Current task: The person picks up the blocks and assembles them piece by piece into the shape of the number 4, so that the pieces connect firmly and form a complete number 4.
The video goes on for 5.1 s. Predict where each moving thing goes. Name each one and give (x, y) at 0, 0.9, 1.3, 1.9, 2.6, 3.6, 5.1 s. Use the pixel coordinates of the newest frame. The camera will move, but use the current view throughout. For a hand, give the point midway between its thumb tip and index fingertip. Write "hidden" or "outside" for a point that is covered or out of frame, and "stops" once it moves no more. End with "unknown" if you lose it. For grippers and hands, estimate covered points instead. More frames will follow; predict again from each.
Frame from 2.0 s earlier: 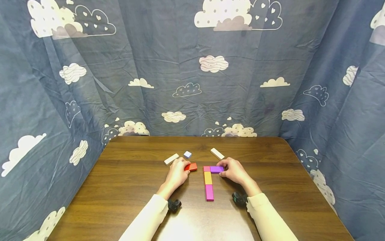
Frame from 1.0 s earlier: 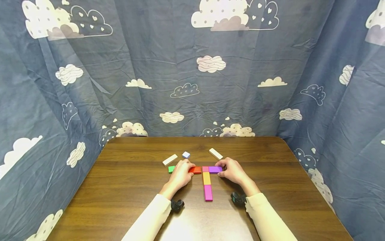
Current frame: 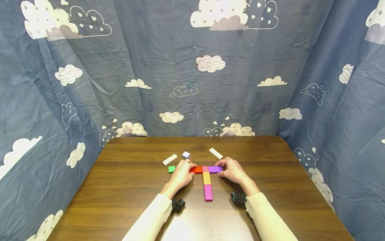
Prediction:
left hand: (201, 169) (201, 169) (201, 169) (202, 168) (204, 170) (204, 177) (205, 179)
right hand: (222, 170) (222, 170) (222, 171) (222, 170) (227, 156) (221, 152) (221, 153)

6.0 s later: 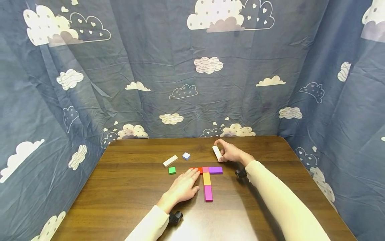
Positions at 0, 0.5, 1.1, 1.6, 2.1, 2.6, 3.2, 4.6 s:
white rectangular block: (217, 153) (220, 152) (219, 150) (214, 151) (209, 154) (206, 157) (205, 159) (204, 160)
right hand: (222, 152) (225, 151) (223, 147) (219, 148) (214, 151) (211, 153) (210, 156) (209, 157)

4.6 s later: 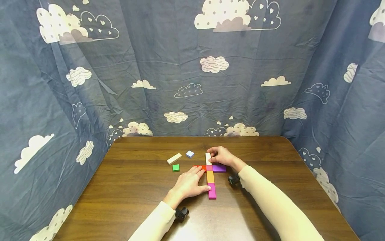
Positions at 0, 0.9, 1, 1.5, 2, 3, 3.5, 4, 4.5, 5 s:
left hand: (212, 177) (210, 175) (210, 175) (210, 175) (205, 170) (184, 167) (183, 168) (184, 168) (186, 168) (190, 167)
right hand: (213, 156) (213, 156) (213, 156) (213, 155) (215, 154) (223, 164) (223, 167) stops

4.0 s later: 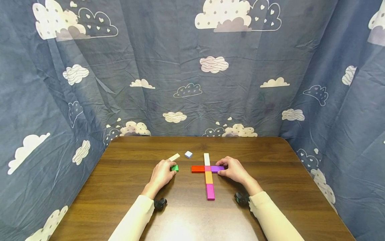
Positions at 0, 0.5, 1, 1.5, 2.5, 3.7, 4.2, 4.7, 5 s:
green square block: (174, 168) (177, 168) (181, 168) (185, 168) (188, 169) stops
left hand: (182, 168) (184, 168) (188, 167) (192, 168) (195, 169) (195, 168) (192, 162) (180, 156) (177, 157)

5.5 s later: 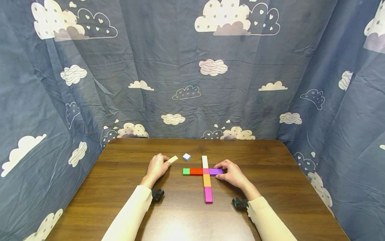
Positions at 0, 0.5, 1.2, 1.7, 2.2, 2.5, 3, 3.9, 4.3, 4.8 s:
cream rectangular block: (171, 161) (172, 161) (173, 162) (174, 162) (179, 162) (184, 159) stops
left hand: (176, 161) (177, 160) (178, 161) (178, 161) (183, 161) (187, 160) stops

